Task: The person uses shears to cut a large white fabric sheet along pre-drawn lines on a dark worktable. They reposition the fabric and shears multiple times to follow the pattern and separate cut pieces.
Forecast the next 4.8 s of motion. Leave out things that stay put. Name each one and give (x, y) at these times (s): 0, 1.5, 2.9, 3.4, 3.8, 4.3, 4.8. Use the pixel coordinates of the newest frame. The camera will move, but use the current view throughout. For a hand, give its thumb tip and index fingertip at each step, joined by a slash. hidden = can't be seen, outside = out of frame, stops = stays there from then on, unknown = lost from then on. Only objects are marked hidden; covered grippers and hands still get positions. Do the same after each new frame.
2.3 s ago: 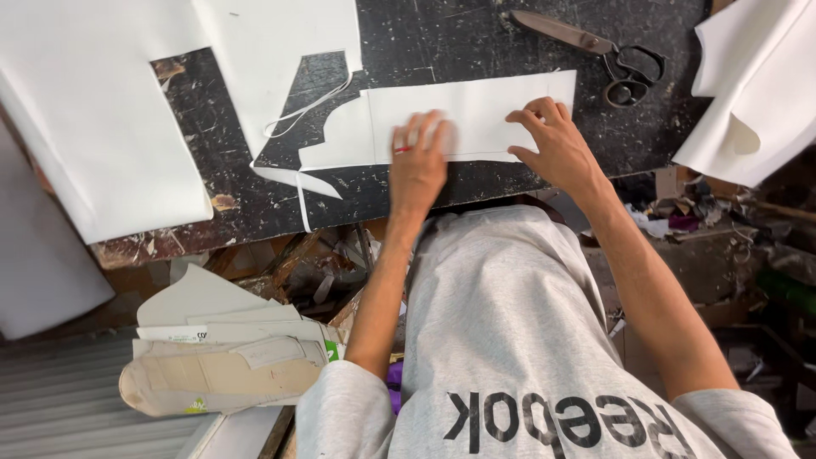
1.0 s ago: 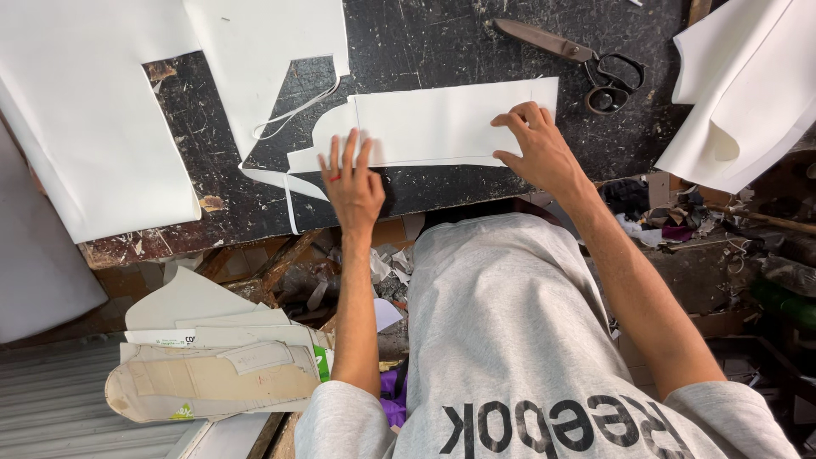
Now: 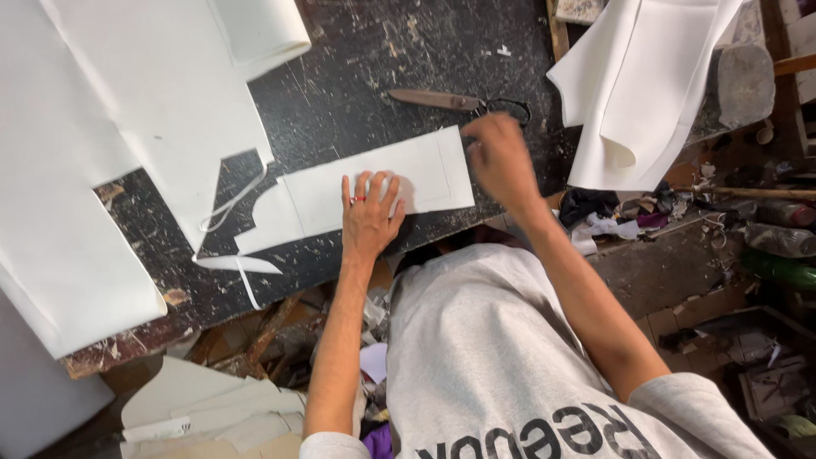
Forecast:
large metal shears with black handles: (472, 105) (470, 247) (470, 237) (469, 237) (466, 227) (466, 221) (464, 214)
left hand: (401, 202)/(395, 179) (427, 218)/(410, 181) (433, 214)/(412, 182) stops
right hand: (470, 155)/(464, 134) (469, 265)/(468, 285) (467, 257)/(469, 280) (465, 260)/(472, 285) (462, 249)/(467, 275) (460, 243)/(467, 270) (456, 236)/(466, 265)

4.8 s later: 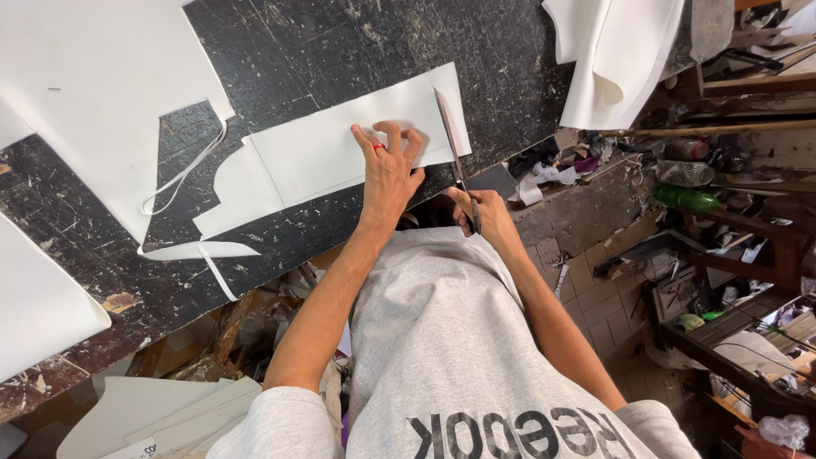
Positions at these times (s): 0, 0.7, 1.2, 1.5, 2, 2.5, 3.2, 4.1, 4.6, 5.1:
large metal shears with black handles: (456, 163) (456, 147) (460, 148) (480, 183) (454, 207) (375, 258) (335, 278) (320, 250) (319, 247) (317, 239)
left hand: (421, 169)/(399, 130) (425, 167)/(402, 130) (429, 164)/(408, 128) (437, 164)/(403, 127) (332, 153)/(324, 133) (250, 211)/(254, 188) (281, 213)/(274, 197) (283, 207)/(278, 200) stops
right hand: (451, 188)/(460, 218) (450, 167)/(459, 198) (459, 173)/(468, 200) (479, 204)/(484, 229) (457, 232)/(472, 248) (383, 286)/(412, 297) (334, 300)/(346, 329) (315, 271)/(328, 298) (315, 270)/(330, 299) (309, 263)/(330, 291)

